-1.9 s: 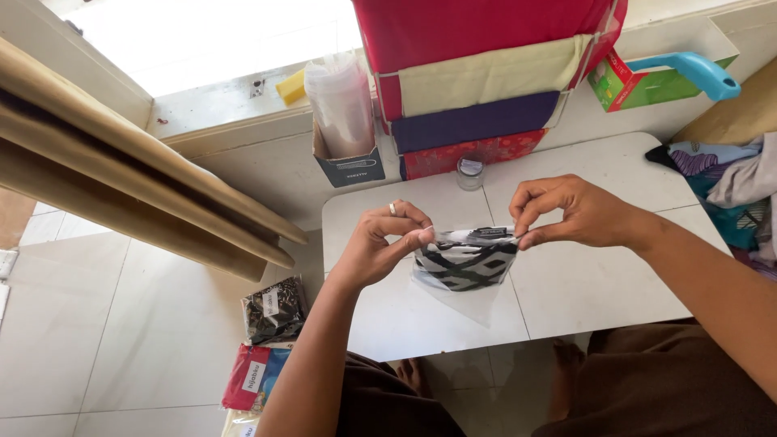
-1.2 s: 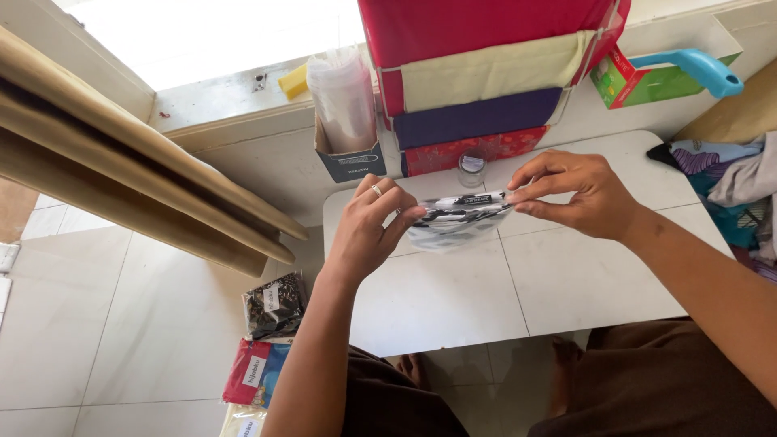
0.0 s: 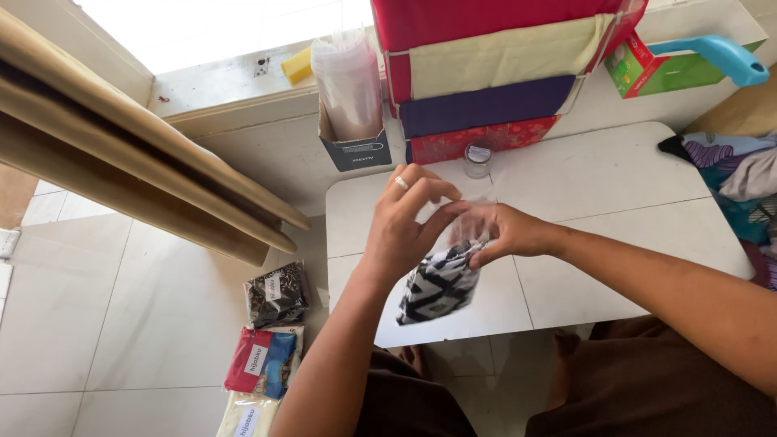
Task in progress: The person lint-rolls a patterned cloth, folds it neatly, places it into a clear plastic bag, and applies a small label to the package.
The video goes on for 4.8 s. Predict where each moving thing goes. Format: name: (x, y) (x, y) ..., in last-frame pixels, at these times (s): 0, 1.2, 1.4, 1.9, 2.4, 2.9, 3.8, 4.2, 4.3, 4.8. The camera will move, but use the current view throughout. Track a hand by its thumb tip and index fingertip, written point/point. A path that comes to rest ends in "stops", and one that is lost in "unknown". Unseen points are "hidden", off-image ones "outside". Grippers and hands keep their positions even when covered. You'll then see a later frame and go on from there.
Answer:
black-and-white patterned cloth in clear plastic bag: (442, 279) (404, 281) (402, 279) (396, 273) (399, 275) (401, 281) stops
small white printed label: hidden hidden hidden (477, 147) (482, 179) (500, 215) (516, 231) (499, 230) (483, 230) (465, 229)
left hand: (466, 202)/(456, 196) (410, 282)/(401, 260) (412, 277)/(402, 263) (383, 247)/(384, 246) (417, 287)/(401, 254) (417, 289)/(403, 253) (391, 271)/(390, 251) (399, 266)/(401, 243) (418, 260)/(418, 234) (460, 235)/(455, 230)
right hand: (464, 270)/(454, 227) (488, 149)/(485, 147) (486, 148)/(487, 151) (484, 143)/(483, 140) (499, 176)/(489, 168) (504, 214)/(501, 217) (521, 236)/(514, 225) (508, 235)/(504, 224) (497, 237)/(488, 223) (469, 230)/(467, 231)

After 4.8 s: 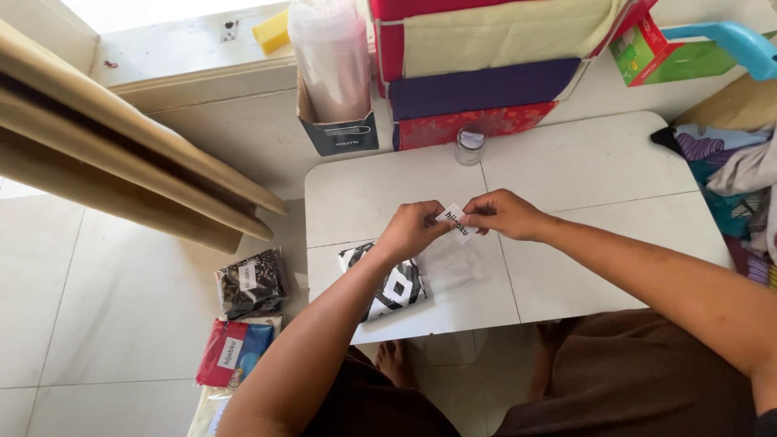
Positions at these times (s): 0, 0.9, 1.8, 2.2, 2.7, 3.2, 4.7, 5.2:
small white printed label: (456, 221) (480, 234) (447, 243) (429, 244) (424, 255) (413, 259) (403, 259) (400, 269)
left hand: (452, 228)/(446, 222) (380, 245)/(372, 221) (381, 252)/(372, 232) (380, 255)/(376, 234) (373, 257)/(367, 235) (367, 255)/(360, 233) (376, 261)/(374, 248) (379, 259)/(376, 247)
right hand: (461, 222)/(458, 223) (484, 236)/(488, 232) (446, 248)/(444, 243) (430, 248)/(428, 238) (418, 259)/(419, 251) (417, 260)/(417, 249) (412, 257)/(407, 246) (402, 273)/(403, 255)

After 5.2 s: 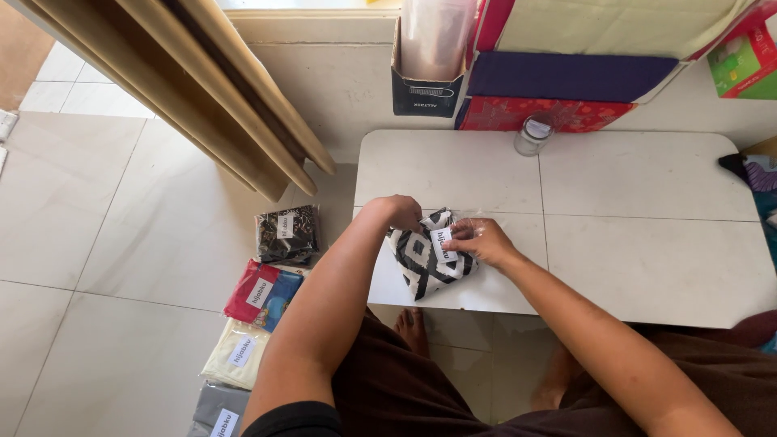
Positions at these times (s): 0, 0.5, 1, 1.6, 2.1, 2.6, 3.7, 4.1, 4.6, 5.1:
black-and-white patterned cloth in clear plastic bag: (432, 254) (429, 254) (432, 253) (431, 254) (488, 188) (496, 198) (501, 202) (498, 202) (501, 205) (501, 207)
small white printed label: (443, 244) (433, 251) (432, 249) (425, 249) (482, 205) (494, 217) (498, 221) stops
left hand: (422, 233)/(420, 221) (427, 235)/(422, 221) (416, 238)/(415, 226) (445, 215)/(438, 204) (473, 167)/(474, 156) (469, 155)/(467, 150) (476, 172)/(476, 168) (460, 149)/(455, 127) (478, 173)/(477, 182) (477, 184)/(475, 166)
right hand: (446, 248)/(449, 232) (444, 249)/(441, 235) (461, 244)/(458, 228) (531, 182)/(534, 193) (519, 191)/(520, 174) (523, 202)/(523, 184) (546, 179)/(541, 178) (544, 182)/(540, 178) (544, 179)/(542, 176) (532, 195)/(534, 184)

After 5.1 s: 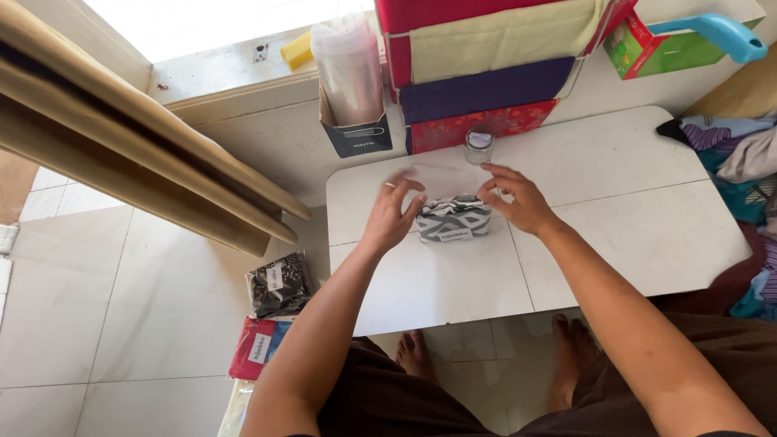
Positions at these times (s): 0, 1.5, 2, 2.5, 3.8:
black-and-white patterned cloth in clear plastic bag: (454, 218) (453, 223) (453, 223) (453, 225) outside
small white printed label: (455, 234) hidden hidden (460, 241) outside
left hand: (425, 202)/(421, 187) (455, 245)/(449, 207) (458, 245)/(448, 209) (437, 219)/(416, 207) outside
right hand: (481, 201)/(481, 190) (448, 231)/(455, 199) (450, 226)/(454, 200) (459, 219)/(480, 190) (404, 322)/(384, 281)

